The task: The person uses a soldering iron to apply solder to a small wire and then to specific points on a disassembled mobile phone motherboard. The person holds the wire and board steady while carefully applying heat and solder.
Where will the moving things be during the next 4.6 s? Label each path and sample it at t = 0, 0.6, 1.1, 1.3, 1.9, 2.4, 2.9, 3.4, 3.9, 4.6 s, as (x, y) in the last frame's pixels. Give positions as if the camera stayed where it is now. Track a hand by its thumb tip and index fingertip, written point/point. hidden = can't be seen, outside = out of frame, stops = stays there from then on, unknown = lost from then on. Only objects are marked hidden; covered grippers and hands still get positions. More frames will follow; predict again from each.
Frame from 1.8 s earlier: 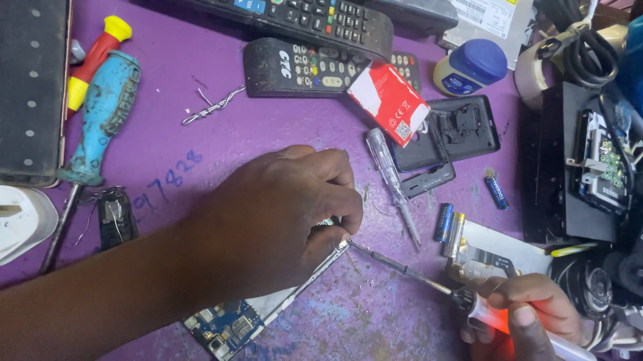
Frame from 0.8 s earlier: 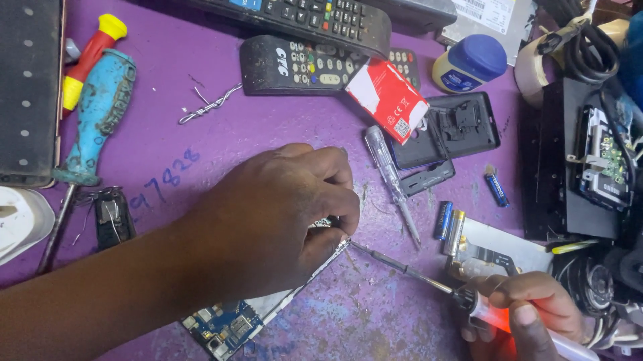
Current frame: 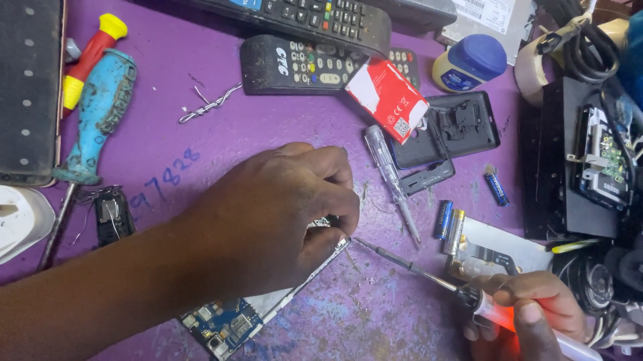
right hand: (527, 306)/(508, 306) (529, 308)/(506, 306) (527, 306)/(509, 305) (528, 307)/(509, 304) (522, 307)/(506, 306) (522, 308)/(507, 306) (524, 309)/(506, 302) (524, 312)/(507, 308) (528, 324)/(505, 312) (520, 318)/(507, 305)

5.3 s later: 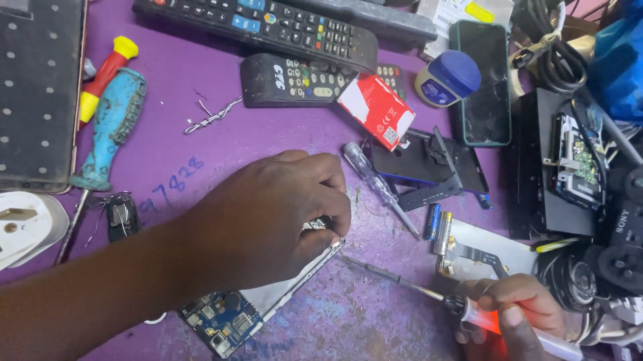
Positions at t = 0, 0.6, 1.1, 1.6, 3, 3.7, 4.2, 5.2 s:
soldering iron with glowing red handle: (457, 305) (468, 301) (474, 302) (474, 301) (464, 313) (449, 306) stops
left hand: (329, 238)/(334, 241) (331, 242)/(343, 228) (330, 239)/(335, 237) (330, 240)/(341, 227) (323, 243)/(321, 250) (314, 239)/(319, 248) stops
right hand: (511, 313)/(493, 306) (523, 317)/(500, 308) (529, 323)/(503, 312) (528, 321)/(502, 311) (523, 337)/(491, 319) (497, 321)/(474, 311) stops

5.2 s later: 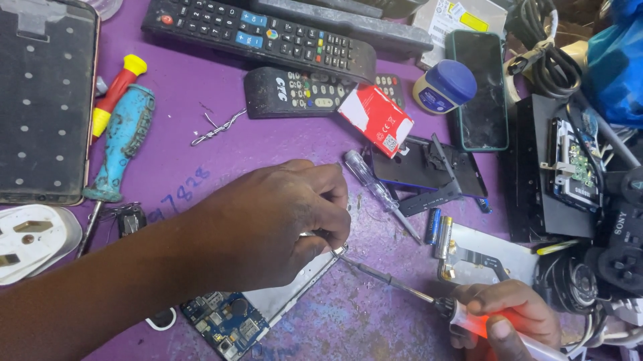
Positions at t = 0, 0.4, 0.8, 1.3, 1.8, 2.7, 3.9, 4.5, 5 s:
soldering iron with glowing red handle: (447, 307) (449, 305) (449, 304) (448, 306) (448, 311) (458, 307) (457, 305) (462, 304) (462, 302)
right hand: (495, 322)/(479, 311) (498, 321)/(478, 311) (499, 322)/(478, 310) (495, 323)/(479, 311) (494, 323)/(477, 312) (508, 327)/(488, 312) stops

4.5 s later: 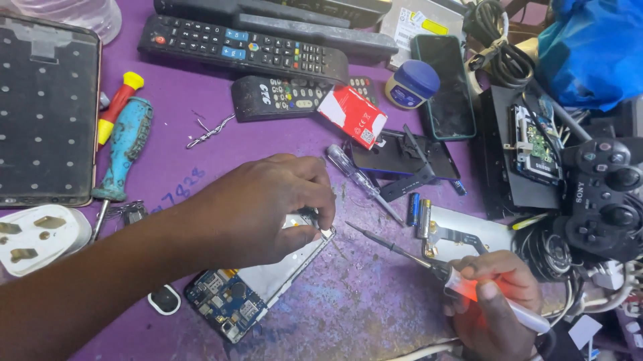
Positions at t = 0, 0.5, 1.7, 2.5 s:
soldering iron with glowing red handle: (443, 273) (442, 271) (440, 272) (472, 282)
right hand: (486, 285)/(472, 278) (483, 284)/(470, 276) (481, 288)/(466, 275) (470, 325)/(493, 304)

